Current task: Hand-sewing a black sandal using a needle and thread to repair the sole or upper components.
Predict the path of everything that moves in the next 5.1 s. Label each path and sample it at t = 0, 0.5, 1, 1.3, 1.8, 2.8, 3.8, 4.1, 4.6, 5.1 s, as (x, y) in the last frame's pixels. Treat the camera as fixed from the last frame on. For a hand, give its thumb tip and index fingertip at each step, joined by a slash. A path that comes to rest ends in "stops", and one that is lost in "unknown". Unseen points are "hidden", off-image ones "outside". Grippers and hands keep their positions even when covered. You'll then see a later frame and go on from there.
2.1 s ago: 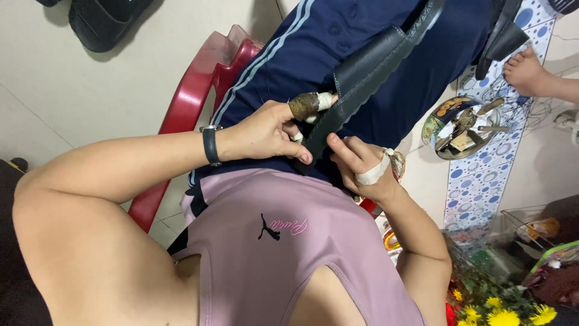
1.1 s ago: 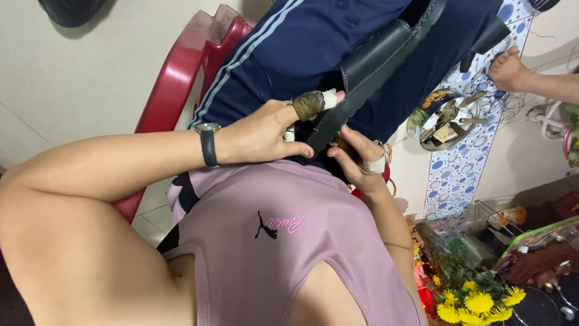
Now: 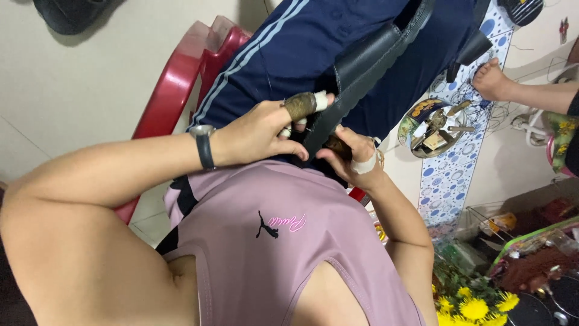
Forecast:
black slide sandal: (371, 72) (371, 76) (363, 80) (371, 78) (371, 81) (351, 76) (359, 70) (360, 71) (363, 73) (371, 77)
wooden-handled sewing awl: (337, 145) (331, 145) hidden hidden hidden hidden hidden (372, 166) (326, 156) (341, 156)
left hand: (313, 150)/(313, 123) (304, 137)/(308, 131) (317, 138)/(307, 125) (338, 166)/(332, 133) (335, 158)/(320, 144) (319, 154)/(346, 124) (328, 150)/(354, 97) (330, 150)/(357, 94) (326, 152)/(356, 101) (338, 164)/(363, 99)
right hand: (319, 148)/(334, 125) (323, 144)/(333, 134) (333, 157)/(329, 136) (331, 159)/(333, 135) (344, 166)/(336, 143) (327, 160)/(315, 155) (346, 166)/(325, 155) (373, 173)/(375, 148) (330, 157)/(315, 140) (425, 180)/(442, 189)

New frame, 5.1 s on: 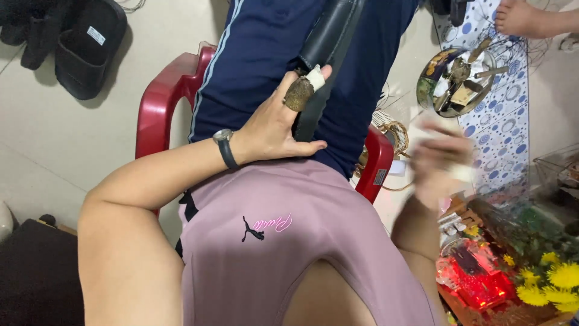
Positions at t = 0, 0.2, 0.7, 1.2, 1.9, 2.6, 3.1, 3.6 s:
black slide sandal: (327, 50) (329, 50) (337, 52) (336, 62) (339, 65) (346, 61) (349, 53) (349, 56)
wooden-handled sewing awl: (331, 138) (339, 136) (368, 138) (351, 130) (347, 128) (369, 128) stops
left hand: (325, 146)/(324, 74) (329, 144)/(323, 82) (334, 137)/(327, 78) (337, 142)/(334, 85) (335, 142)/(344, 94) outside outside unknown
right hand: (428, 141)/(442, 145) (324, 137)/(325, 127) (355, 137)/(360, 108) (352, 136)/(339, 118) (345, 130)/(342, 115) (376, 32)/outside (367, 15)/outside (377, 18)/outside

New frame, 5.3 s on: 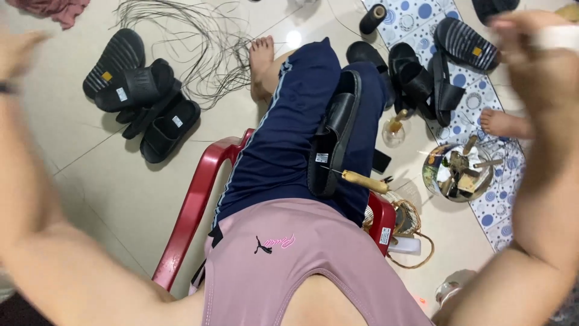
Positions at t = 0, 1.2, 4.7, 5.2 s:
wooden-handled sewing awl: (358, 179) (344, 173) hidden hidden
left hand: (97, 20)/(88, 2) (292, 143)/(282, 149) (241, 96)/(281, 118) (224, 124)/(268, 138)
right hand: (499, 25)/(501, 22) (338, 173)/(337, 159) unknown

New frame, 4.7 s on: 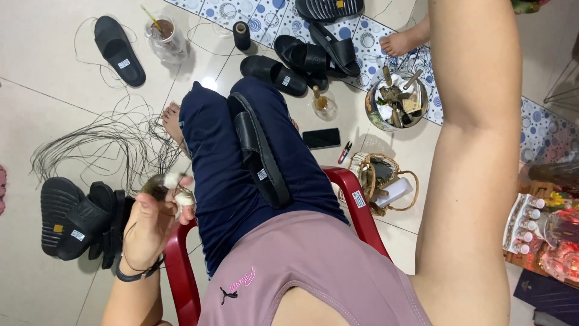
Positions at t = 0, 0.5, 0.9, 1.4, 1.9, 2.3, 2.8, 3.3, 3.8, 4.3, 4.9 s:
wooden-handled sewing awl: hidden hidden hidden hidden (276, 168) (282, 173) (280, 176) (280, 182) (278, 176) stops
left hand: (135, 194)/(193, 181) (125, 230)/(186, 208) outside/(191, 310) (29, 243)/(47, 248) (244, 196)/(235, 200) (276, 206)/(263, 190) (271, 199)/(265, 198) (271, 200)/(267, 198) (269, 198)/(264, 198) (269, 202)/(262, 194) (271, 201)/(266, 187)

